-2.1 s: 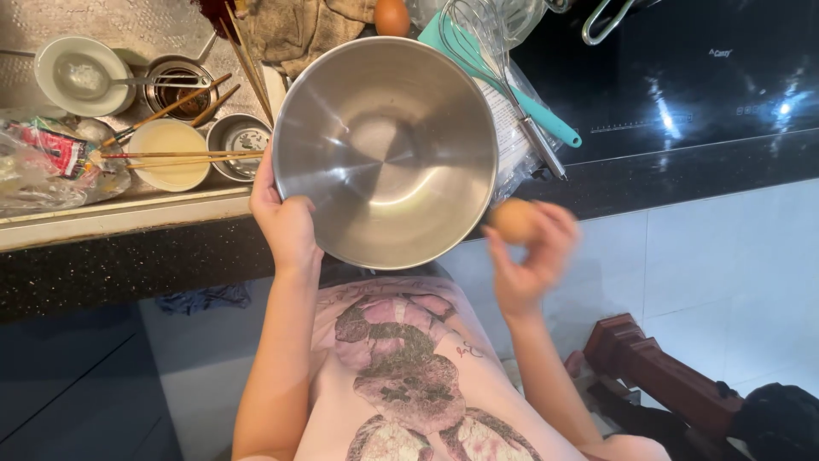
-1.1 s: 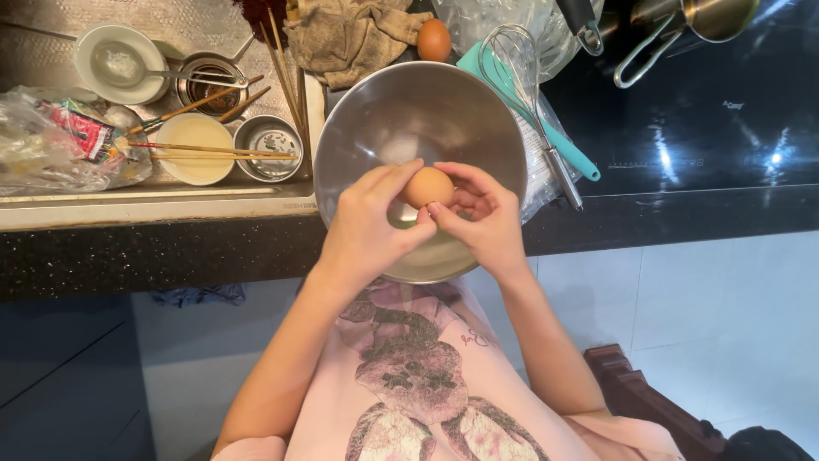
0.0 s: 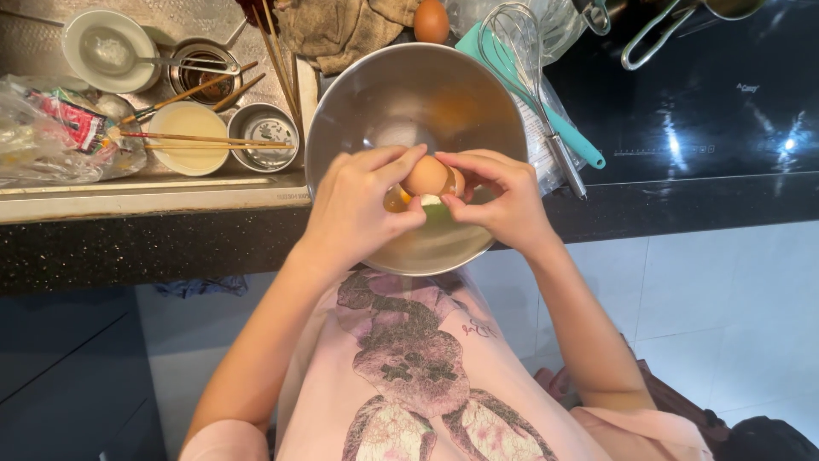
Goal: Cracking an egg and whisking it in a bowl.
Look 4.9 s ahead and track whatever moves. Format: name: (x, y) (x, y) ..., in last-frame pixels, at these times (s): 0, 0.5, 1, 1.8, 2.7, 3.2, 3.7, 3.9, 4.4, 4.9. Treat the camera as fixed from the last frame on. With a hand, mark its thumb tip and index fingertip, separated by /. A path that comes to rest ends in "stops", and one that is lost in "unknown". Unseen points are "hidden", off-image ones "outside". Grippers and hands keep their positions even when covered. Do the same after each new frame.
brown egg / eggshell: (430, 178) (455, 180) (458, 184) (439, 197) (379, 225) (199, 148) (145, 83) (123, 68) (133, 60) (112, 95)
clear plastic trash bag with red wrapper: (67, 134) (67, 134) (67, 134) (67, 134) (67, 134) (67, 134) (119, 121) (152, 128) (128, 131) outside
left hand: (416, 201)/(424, 147) (378, 186)/(404, 145) (383, 188)/(403, 158) (424, 227)/(426, 183) (338, 279)/(281, 203) outside (148, 99)/(157, 89) (168, 87)/(174, 85) (165, 93)/(167, 82) outside
right hand: (445, 200)/(441, 157) (450, 201)/(454, 160) (450, 209)/(447, 153) (449, 232)/(472, 151) (365, 262)/(415, 175) (184, 191)/(237, 98) (138, 124)/(172, 39) (122, 108)/(147, 22) (135, 99)/(153, 11) (137, 131)/(105, 47)

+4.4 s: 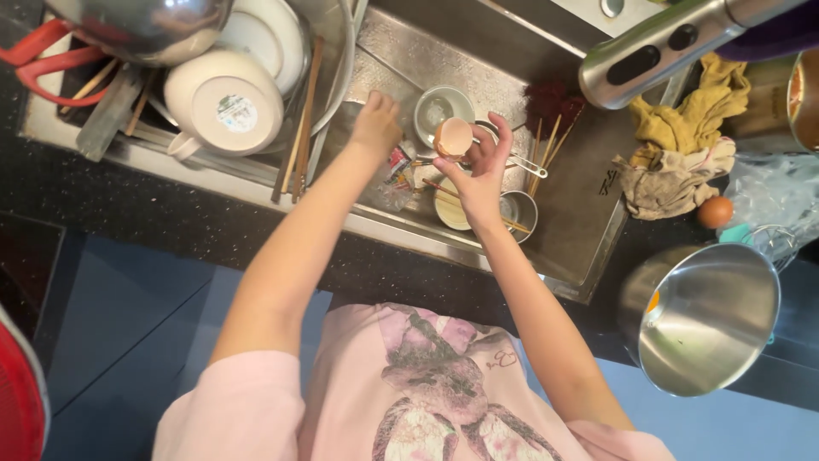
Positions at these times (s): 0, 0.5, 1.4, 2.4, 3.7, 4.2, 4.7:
brown egg / eggshell: (453, 138) (397, 145) hidden hidden hidden hidden hidden
clear plastic trash bag with red wrapper: (381, 169) (364, 154) (361, 158) (383, 167) stops
left hand: (386, 135)/(386, 125) (320, 110)/(330, 114) (348, 118)/(351, 111) outside (467, 132)/(470, 121) (488, 131)/(488, 143) (463, 97)/(471, 58)
right hand: (436, 164)/(491, 115) (398, 175)/(416, 113) (359, 170)/(355, 158) (524, 144)/(505, 136) (481, 112)/(478, 111) outside (500, 154)/(494, 141)

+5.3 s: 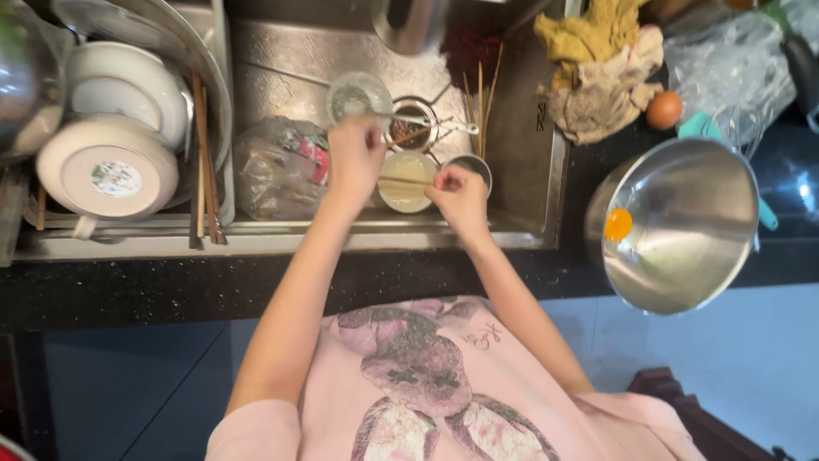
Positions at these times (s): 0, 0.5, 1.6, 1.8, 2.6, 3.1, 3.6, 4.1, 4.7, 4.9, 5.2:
large stainless steel mixing bowl: (676, 225) (676, 225) (615, 238) (611, 237) (599, 247) (602, 249) (626, 255) (640, 255) (642, 251) (639, 249) (637, 242)
metal balloon whisk: (735, 136) (735, 136) (655, 185) (696, 198) (617, 284) (600, 292) (592, 306) (628, 279) (619, 271) (642, 255) (629, 253)
left hand: (376, 139)/(372, 135) (369, 208)/(361, 170) (472, 240)/(455, 200) (484, 241)/(476, 191) (492, 246)/(501, 197) (498, 244)/(512, 196) (517, 245)/(533, 197) (524, 244)/(539, 200) (524, 248)/(538, 200) (518, 244)/(530, 197) (518, 241)/(533, 192)
right hand: (429, 189)/(437, 190) (403, 225)/(404, 187) (644, 217)/(663, 208) (686, 239)/(700, 232) (628, 316)/(634, 308) (623, 321)/(622, 312) (626, 326)/(620, 319) (638, 311)/(633, 306) (638, 295)/(636, 289) (645, 293)/(642, 285) (648, 292)/(645, 284)

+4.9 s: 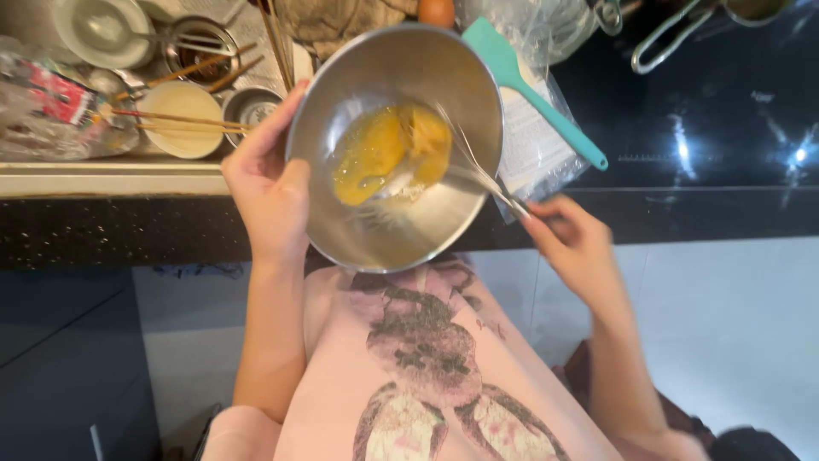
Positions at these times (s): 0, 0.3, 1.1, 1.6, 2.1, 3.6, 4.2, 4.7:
large stainless steel mixing bowl: (394, 147) (391, 140) (394, 127) (395, 134) (392, 128) (387, 123) stops
metal balloon whisk: (485, 179) (472, 179) (449, 209) (446, 226) (470, 185) (455, 195) (444, 220) (461, 179)
left hand: (304, 158)/(300, 88) (299, 153)/(299, 79) (304, 142)/(305, 65) (306, 144)/(307, 66) (303, 143)/(301, 68) (298, 144)/(299, 64) stops

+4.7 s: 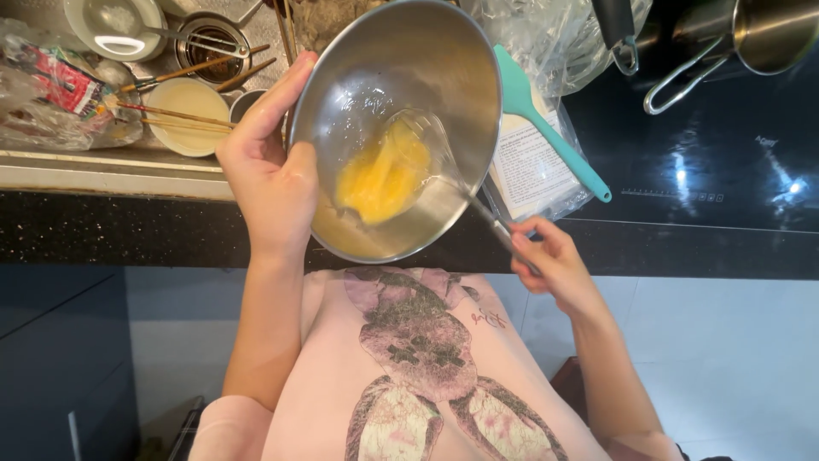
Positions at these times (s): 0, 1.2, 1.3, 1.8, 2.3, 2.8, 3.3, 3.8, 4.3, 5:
metal balloon whisk: (465, 192) (437, 232) (464, 194) (441, 223) (439, 232) (451, 217) (467, 191) (453, 212) (437, 235) (465, 195)
right hand: (514, 247)/(505, 246) (511, 251)/(501, 250) (515, 243)/(508, 243) (512, 249)/(506, 252) (513, 252)/(502, 249) (514, 250)/(506, 250) (517, 246)/(508, 239) (518, 250)/(510, 248) (513, 254)/(504, 251) (516, 242)/(514, 224)

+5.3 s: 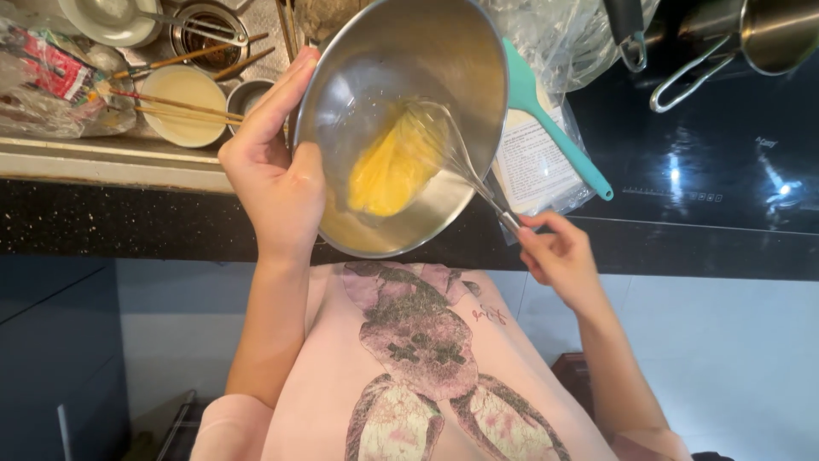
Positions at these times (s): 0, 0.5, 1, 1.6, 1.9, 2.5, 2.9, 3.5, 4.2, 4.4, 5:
metal balloon whisk: (477, 184) (440, 228) (458, 212) (436, 231) (475, 195) (444, 223) (442, 221) (467, 198) (486, 173) (449, 216) (446, 177)
right hand: (520, 242)/(513, 233) (509, 253)/(502, 252) (515, 251)/(510, 253) (511, 252)/(508, 249) (514, 249)/(508, 246) (504, 261)/(498, 259) (512, 254)/(508, 253) (523, 237)/(519, 235) (518, 224)/(514, 217) (501, 240)/(497, 227) (500, 211)/(500, 195)

